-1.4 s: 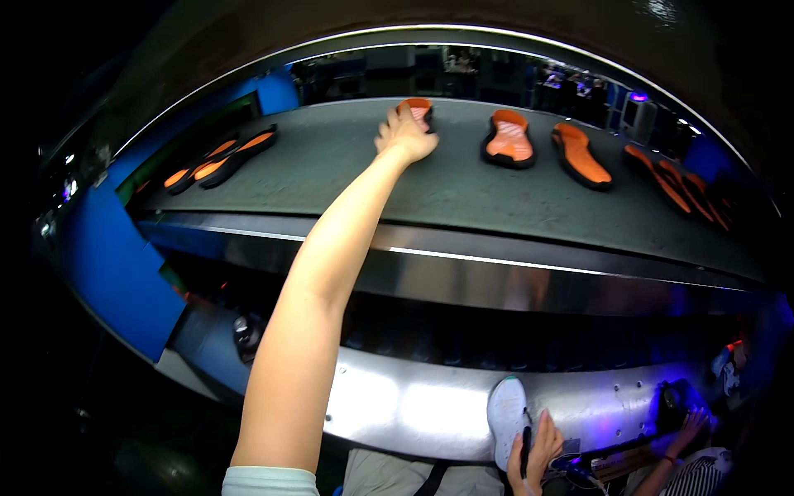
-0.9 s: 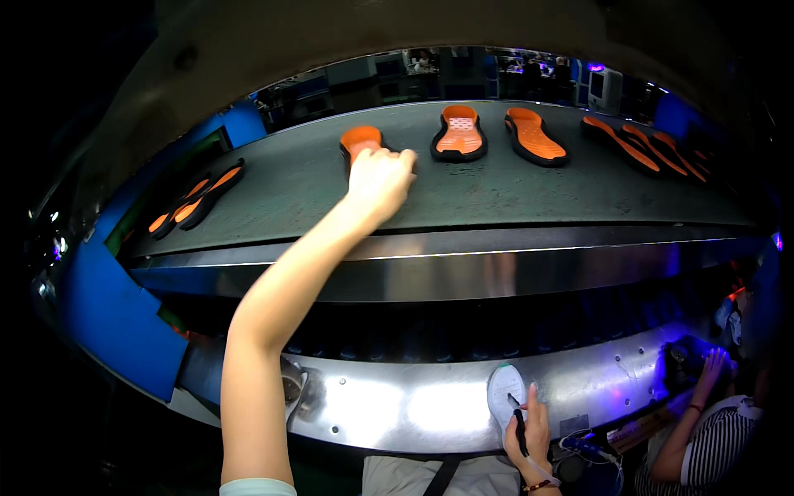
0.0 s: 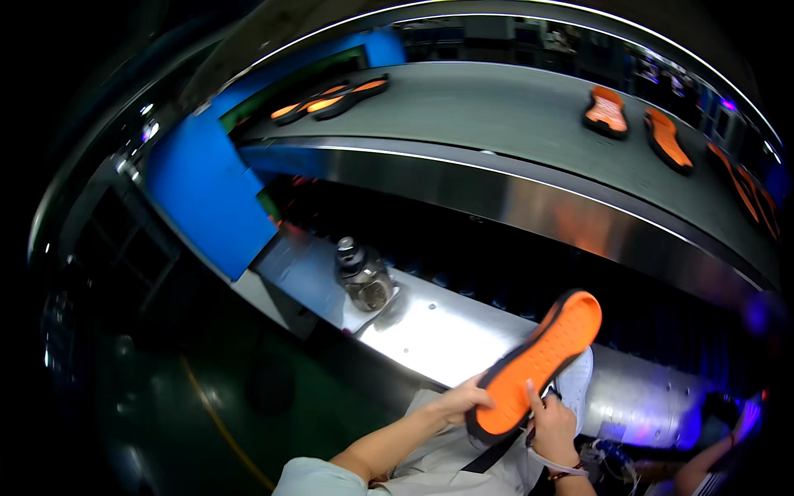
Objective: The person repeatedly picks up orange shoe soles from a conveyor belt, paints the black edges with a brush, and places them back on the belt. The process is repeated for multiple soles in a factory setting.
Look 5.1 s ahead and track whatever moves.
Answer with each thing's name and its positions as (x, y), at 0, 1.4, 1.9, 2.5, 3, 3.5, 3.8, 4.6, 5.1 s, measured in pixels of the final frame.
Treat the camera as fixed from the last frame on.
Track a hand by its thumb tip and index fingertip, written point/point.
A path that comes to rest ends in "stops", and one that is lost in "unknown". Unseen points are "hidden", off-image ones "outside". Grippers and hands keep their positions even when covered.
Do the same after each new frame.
orange shoe sole with black edge: (536, 366) (515, 371) (521, 402) (508, 376) (518, 378) (504, 344) (500, 334) (544, 291) (543, 297)
black-handled brush with tube: (546, 399) (592, 403) (572, 362) (561, 408) (562, 398) (575, 420) (576, 433) (571, 416) (544, 437)
left hand: (489, 404)/(504, 371) (479, 339)/(524, 342) (484, 354)/(539, 368) (465, 332)/(517, 335) (465, 331)/(526, 330) (442, 307)/(510, 292) (436, 295)/(509, 283) (455, 280)/(529, 267) (465, 323)/(515, 311)
right hand: (538, 420)/(535, 383) (576, 406)/(580, 392) (563, 364)/(563, 354) (551, 413)/(550, 400) (545, 411)/(547, 397) (556, 424)/(559, 409) (559, 437)/(563, 424) (574, 426)/(579, 408) (533, 443)/(545, 429)

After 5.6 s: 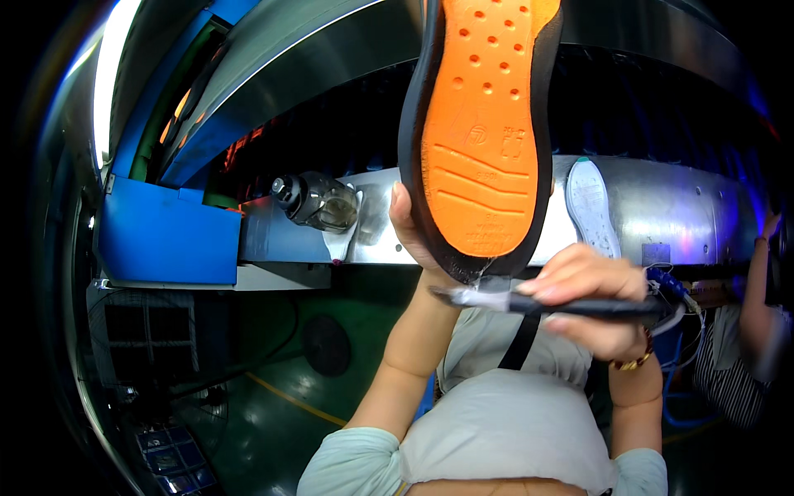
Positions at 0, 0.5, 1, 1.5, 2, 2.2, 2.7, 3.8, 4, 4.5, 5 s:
orange shoe sole with black edge: (481, 122) (489, 121) (566, 222) (559, 259) (515, 240) (500, 221) (530, 238) (542, 237) (541, 234) (516, 200) (471, 187)
black-handled brush with tube: (552, 304) (558, 340) (574, 312) (614, 292) (625, 327) (593, 244) (542, 221) (596, 203) (609, 219) (589, 262) (586, 258)
left hand: (398, 184)/(449, 142) (399, 166)/(446, 131) (491, 195)/(531, 205) (502, 218)/(529, 237) (417, 194)/(461, 192) (465, 188)/(515, 189) (459, 193)/(521, 181) (477, 191)/(550, 174) (467, 190)/(547, 172) (433, 195)/(513, 157) (381, 189)/(463, 116)
right hand: (556, 309)/(555, 283) (543, 344)/(539, 331) (575, 324)/(565, 316) (604, 312)/(594, 305) (615, 335)/(617, 323) (592, 257)/(597, 238) (535, 224)/(535, 213) (592, 225)/(592, 208) (599, 228)/(600, 207) (587, 270)/(590, 252) (579, 278)/(579, 261)

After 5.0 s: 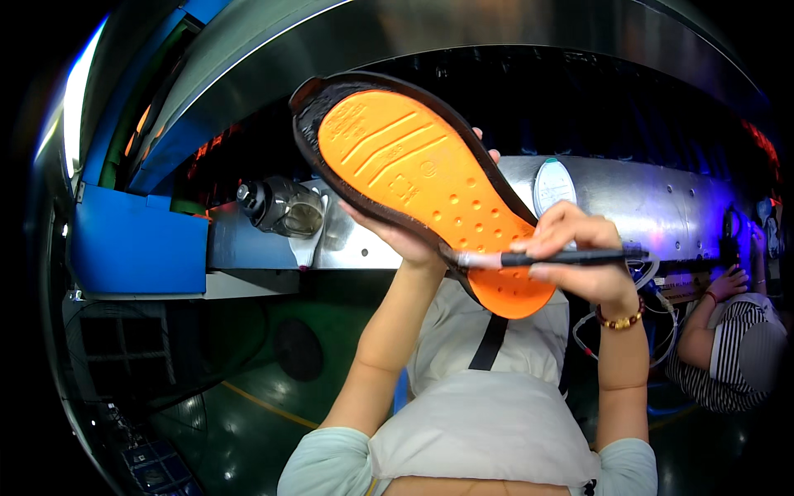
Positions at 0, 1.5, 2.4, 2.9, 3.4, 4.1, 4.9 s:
orange shoe sole with black edge: (428, 192) (521, 239) (494, 284) (478, 274) (495, 233) (446, 227) (176, 71)
black-handled brush with tube: (543, 258) (560, 324) (586, 301) (603, 285) (552, 214) (590, 216) (601, 221)
left hand: (340, 197)/(421, 122) (467, 218)/(498, 236) (436, 269)/(458, 278) (424, 272)/(452, 272) (451, 232)/(488, 240) (405, 264)/(436, 254) (167, 80)/(200, 56)
right hand: (537, 278)/(536, 262) (552, 334)/(544, 324) (579, 313)/(574, 305) (593, 300)/(588, 283) (542, 221)/(544, 207) (599, 216)/(596, 207) (607, 221)/(603, 214)

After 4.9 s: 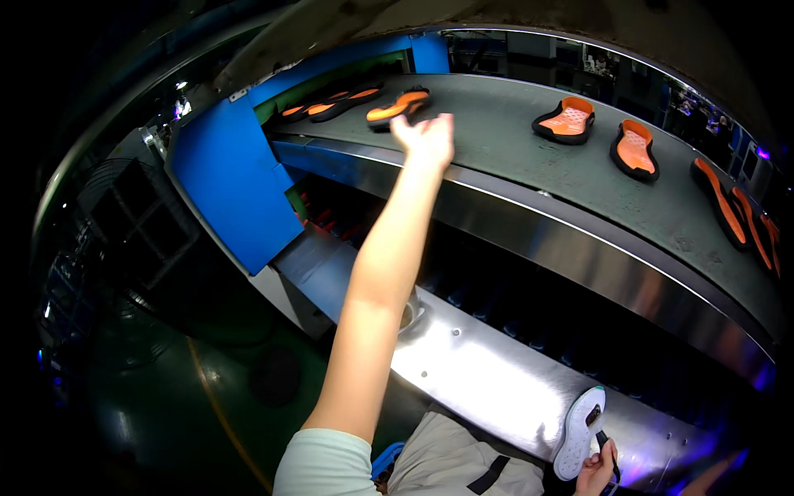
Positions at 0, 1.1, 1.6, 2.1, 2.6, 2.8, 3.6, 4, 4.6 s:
orange shoe sole with black edge: (398, 108) (405, 124) stops
orange shoe sole with black edge: (564, 122) (602, 233) (526, 426) (533, 435) (515, 424) (543, 443) (535, 420) (534, 408) (531, 386)
black-handled brush with tube: (604, 444) (618, 439) (613, 454) (594, 400) (547, 469) (585, 422) (556, 466) (582, 440) (582, 459)
left hand: (402, 117)/(430, 121) (586, 269)/(564, 235) (521, 386)/(551, 394) (517, 385)/(559, 397) (497, 377)/(537, 390) (520, 390)/(560, 401) (507, 375)/(553, 382) (498, 365)/(550, 369) (489, 344)/(553, 336)
right hand: (609, 445)/(609, 440) (625, 443)/(626, 437) (613, 460)/(619, 449) (586, 398)/(588, 392) (542, 468)/(544, 461) (578, 426)/(579, 419) (557, 462)/(560, 451) (564, 453)/(568, 442) (564, 465)/(569, 453)

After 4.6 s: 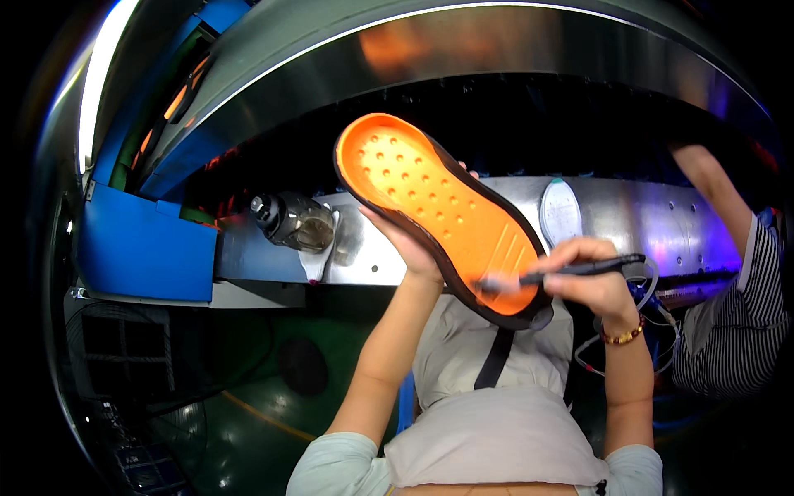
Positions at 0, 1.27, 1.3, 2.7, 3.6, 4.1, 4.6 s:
orange shoe sole with black edge: (440, 219) (438, 174) (440, 173) (516, 269) (498, 259) (486, 238) (502, 252)
black-handled brush with tube: (558, 273) (530, 301) (524, 304) (561, 304) (553, 235) (512, 268) (533, 252)
left hand: (358, 206)/(428, 154) (373, 231)/(423, 189) (373, 230)/(424, 189) (470, 244)/(499, 260) (446, 211)/(511, 215) (432, 213)/(485, 205) (430, 218)/(495, 199)
right hand: (540, 291)/(537, 273) (516, 332)/(520, 315) (514, 331)/(518, 315) (548, 326)/(540, 321) (548, 237)/(546, 226) (502, 261)/(502, 251) (517, 259)/(512, 243)

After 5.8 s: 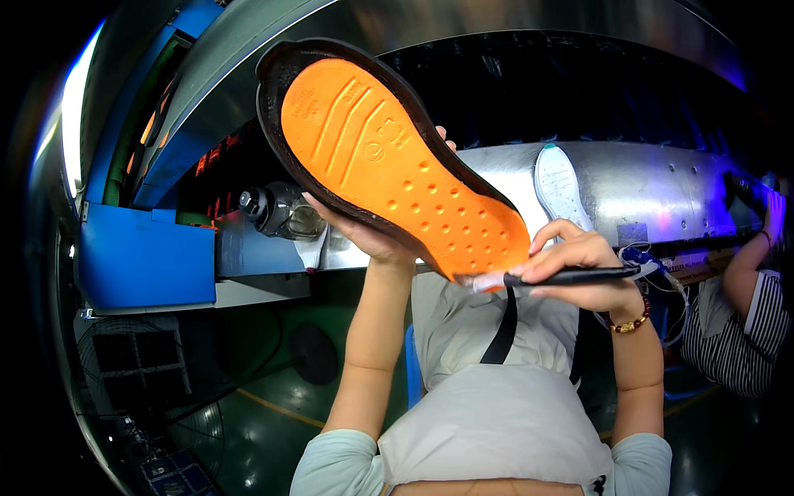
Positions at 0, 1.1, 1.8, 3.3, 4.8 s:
orange shoe sole with black edge: (397, 167) (510, 241) (472, 253) (166, 53) (182, 39)
orange shoe sole with black edge: hidden hidden hidden outside (458, 222)
black-handled brush with tube: (546, 278) (548, 292) (574, 288) (603, 207) (596, 213)
left hand: (302, 195)/(386, 117) (453, 230)/(497, 218) (392, 236)/(437, 239) (170, 98)/(187, 52) (393, 203)/(466, 178)
right hand: (541, 294)/(535, 277) (546, 313)/(534, 303) (566, 298)/(560, 286) (611, 212)/(610, 199) (599, 217)/(594, 201)

